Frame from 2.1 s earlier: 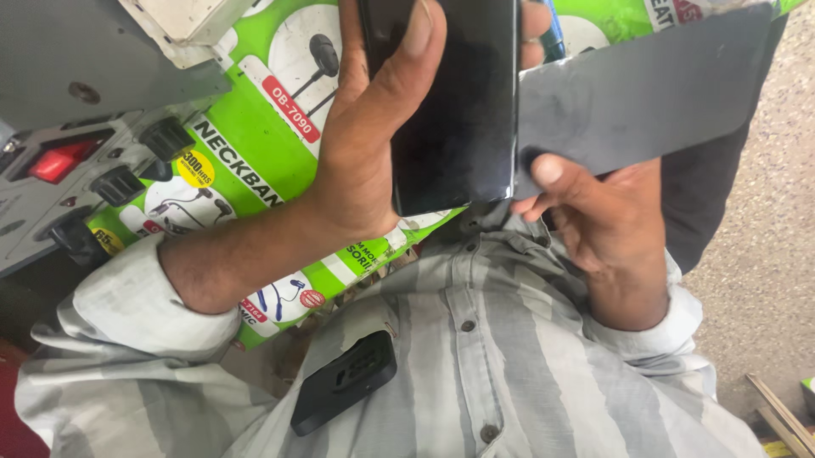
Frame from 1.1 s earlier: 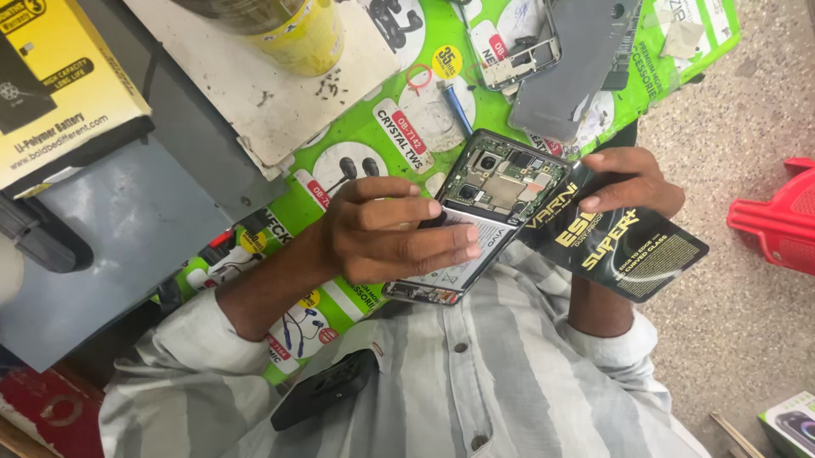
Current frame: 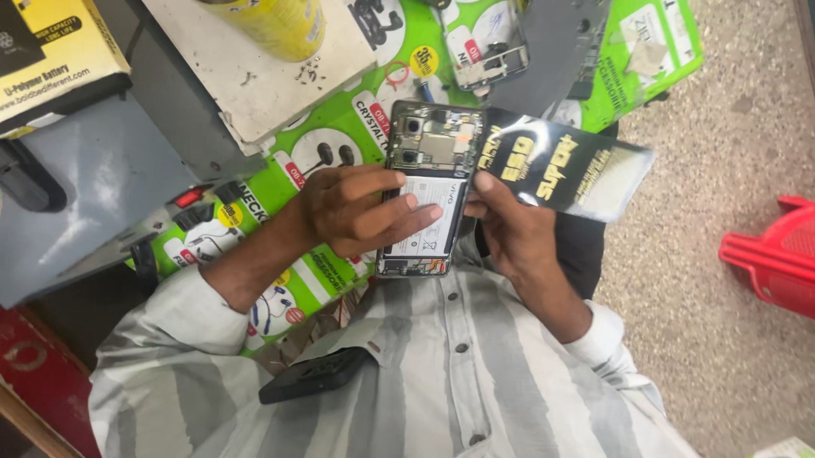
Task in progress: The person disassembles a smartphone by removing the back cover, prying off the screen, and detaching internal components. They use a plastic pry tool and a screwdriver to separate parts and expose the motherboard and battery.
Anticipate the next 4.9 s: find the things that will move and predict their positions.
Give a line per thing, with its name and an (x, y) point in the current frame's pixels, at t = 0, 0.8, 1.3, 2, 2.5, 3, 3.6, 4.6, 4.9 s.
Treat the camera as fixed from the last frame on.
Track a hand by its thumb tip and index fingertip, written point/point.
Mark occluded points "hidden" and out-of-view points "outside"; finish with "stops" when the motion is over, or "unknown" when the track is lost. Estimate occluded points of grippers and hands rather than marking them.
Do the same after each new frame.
smartphone with cracked screen: (429, 188) (469, 193) (453, 208) (437, 189) (430, 188) (423, 192) (419, 182) (428, 185) (426, 181)
black plastic pry card: (567, 168) (687, 257) (627, 324) (595, 298) (545, 315) (548, 327) (512, 331) (525, 324) (511, 302)
left hand: (415, 214)/(431, 212) (516, 208)/(406, 141) (489, 207)/(425, 188) (485, 194)/(419, 179) (475, 199)/(409, 200) (463, 231)/(413, 220) (469, 218)/(405, 201) (471, 220)/(405, 198) (471, 213)/(404, 193)
right hand: (485, 181)/(486, 156) (555, 205)/(571, 194) (510, 265)/(531, 255) (483, 213)/(502, 222) (496, 241)/(499, 224) (504, 264)/(506, 244) (494, 281)/(490, 257) (503, 270)/(496, 247) (495, 264)/(483, 233)

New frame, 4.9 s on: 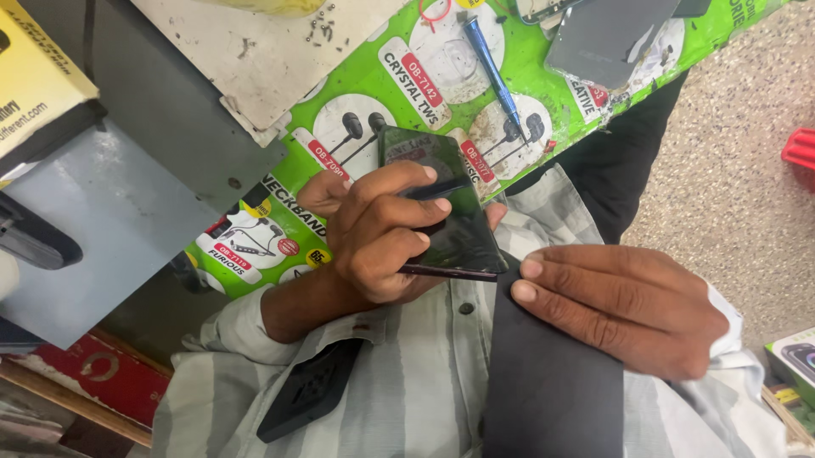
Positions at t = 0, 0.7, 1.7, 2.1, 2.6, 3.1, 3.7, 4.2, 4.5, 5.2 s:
smartphone with cracked screen: (446, 204) (443, 208) (443, 208) (444, 215) (446, 219) (446, 217) (447, 209) (449, 211) (453, 215) (447, 220)
black plastic pry card: (554, 371) (544, 377) (566, 371) (591, 367) (630, 367) (653, 371) (600, 370) (597, 377) (594, 378) (640, 385)
left hand: (502, 231)/(419, 235) (500, 230)/(414, 235) (499, 231)/(413, 230) (505, 232)/(421, 229) (501, 233)/(420, 234) (504, 227)/(418, 229) (507, 218)/(428, 219) (504, 216)/(425, 186) (489, 241)/(436, 205) (499, 241)/(427, 214)
right hand: (533, 314)/(519, 279) (534, 306)/(517, 274) (529, 295)/(526, 270) (529, 289)/(532, 270) (517, 280)/(549, 264) (515, 267)/(543, 256) (531, 288)/(536, 270) (532, 284)/(541, 265) (531, 287)/(544, 271) (566, 339)/(586, 312)

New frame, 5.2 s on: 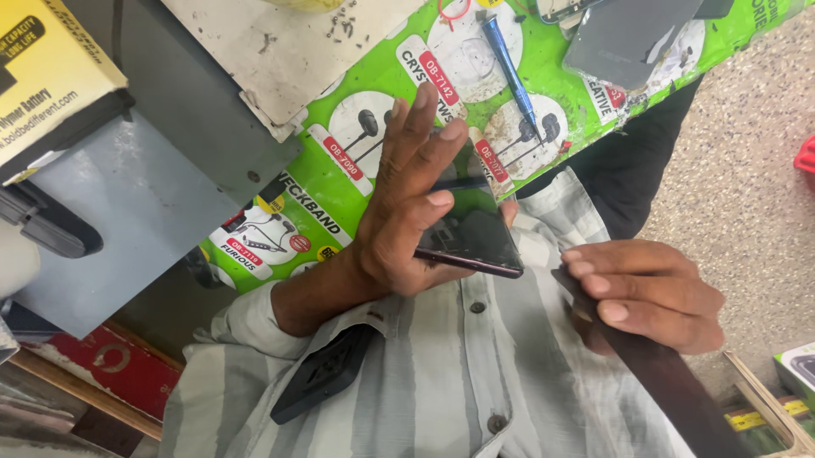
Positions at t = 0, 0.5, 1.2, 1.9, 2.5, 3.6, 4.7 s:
black plastic pry card: (656, 375) (622, 380) (609, 381) (564, 379) (577, 374) (566, 350) (600, 347)
left hand: (514, 232)/(445, 198) (516, 222)/(449, 196) (504, 221)/(441, 184) (516, 221)/(452, 199) (518, 227)/(452, 199) (508, 178)/(452, 211) (499, 183)/(475, 223)
right hand: (580, 329)/(602, 302) (573, 311)/(580, 294) (555, 300)/(561, 292) (529, 297)/(540, 291) (524, 284)/(536, 271) (530, 254)/(529, 225) (579, 286)/(595, 266)

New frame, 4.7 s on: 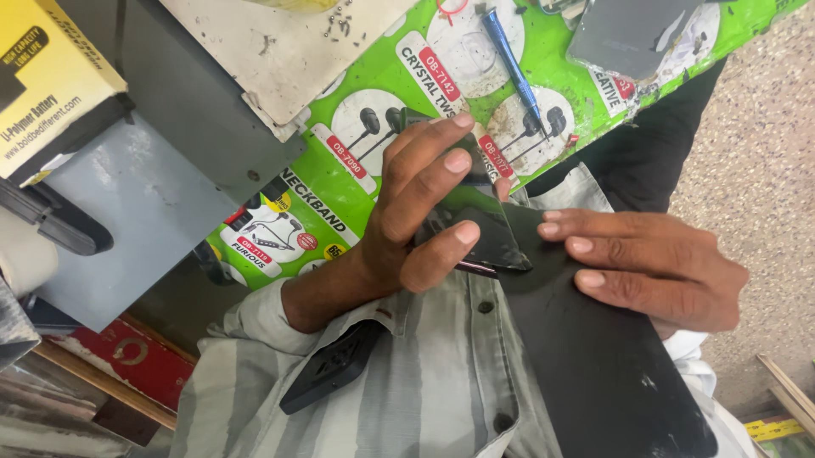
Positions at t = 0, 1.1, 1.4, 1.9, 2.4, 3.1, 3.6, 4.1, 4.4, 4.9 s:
smartphone with cracked screen: (469, 201) (457, 201) (481, 238) (473, 208) (500, 180) (486, 159) (486, 145) (499, 119) (508, 175) (496, 212)
black plastic pry card: (599, 350) (498, 374) (622, 382) (594, 325) (642, 256) (609, 193) (570, 200) (560, 189) (606, 197) (601, 191)
left hand: (499, 183)/(468, 224) (484, 215)/(462, 247) (481, 196)/(471, 208) (489, 199)/(493, 207) (498, 226)/(488, 145) (462, 191)/(458, 114) (470, 177)/(454, 105) (477, 200)/(422, 77) (415, 134)/(527, 159) (447, 175)/(450, 169)
right hand: (579, 287)/(595, 267) (517, 305)/(530, 295) (579, 307)/(599, 288) (578, 296)/(573, 267) (580, 228)/(588, 211) (667, 146)/(631, 134) (573, 183)/(578, 177) (553, 168)/(556, 160) (588, 188)/(602, 186) (573, 193)/(582, 158)

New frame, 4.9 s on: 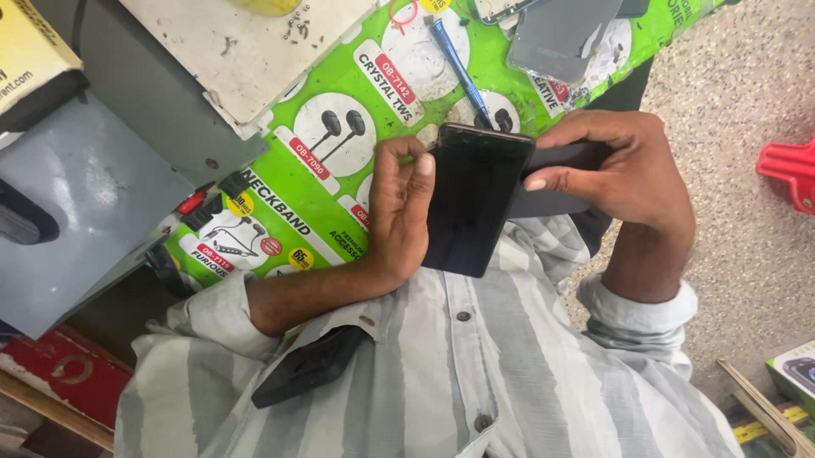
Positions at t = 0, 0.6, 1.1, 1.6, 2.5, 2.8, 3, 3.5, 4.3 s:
smartphone with cracked screen: (471, 197) (487, 199) (497, 207) (497, 153) (480, 126) (477, 120) (480, 121) (456, 180) (441, 204)
black plastic pry card: (563, 176) (570, 187) (569, 222) (575, 177) (559, 162) (553, 161) (554, 162) (555, 175) (525, 242)
left hand: (425, 163)/(426, 159) (446, 172)/(440, 179) (460, 185)/(458, 201) (411, 130)/(469, 116) (398, 109)/(454, 90) (409, 138)/(419, 115) (411, 142)/(417, 130) (367, 118)/(455, 103) (375, 134)/(446, 137)
right hand: (538, 179)/(544, 146) (545, 197)/(550, 182) (545, 229)/(550, 211) (554, 189)/(556, 172) (534, 154)/(547, 151) (531, 154)/(546, 154) (536, 154)/(549, 164) (535, 171)/(550, 174) (503, 260)/(520, 254)

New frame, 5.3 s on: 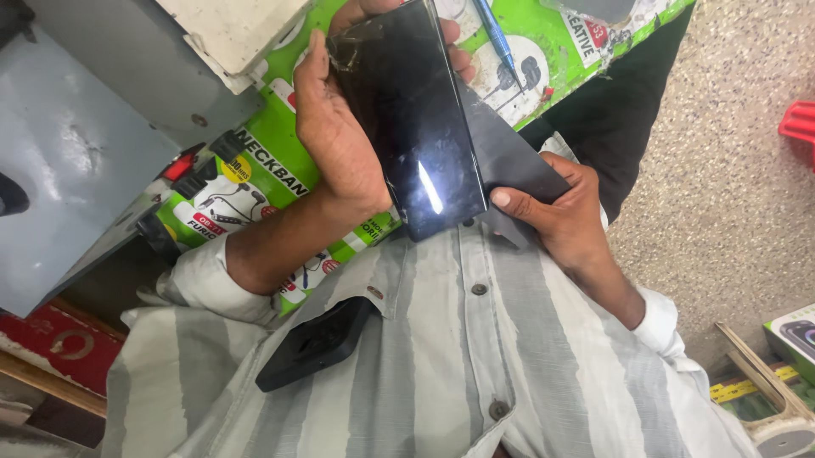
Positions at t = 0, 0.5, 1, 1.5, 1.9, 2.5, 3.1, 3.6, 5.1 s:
smartphone with cracked screen: (413, 117) (399, 107) (398, 107) (396, 101) (398, 100) (398, 104) (403, 104) (400, 111) (449, 156)
black plastic pry card: (512, 163) (505, 144) (497, 146) (492, 134) (496, 138) (496, 143) (510, 179) (510, 190) (445, 272)
left hand: (310, 30)/(391, 26) (288, 26)/(382, 14) (292, 44)/(367, 30) (299, 39)/(380, 36) (293, 42)/(369, 22) (289, 21)/(386, 13) (283, 27)/(359, 13) (263, 28)/(364, 14) (343, 42)/(397, 88)
right hand: (496, 193)/(499, 180) (511, 173)/(503, 156) (480, 196)/(496, 179) (468, 202)/(493, 149) (467, 213)/(486, 143) (478, 197)/(480, 135) (467, 221)/(471, 152) (474, 227)/(481, 175) (470, 294)/(440, 287)

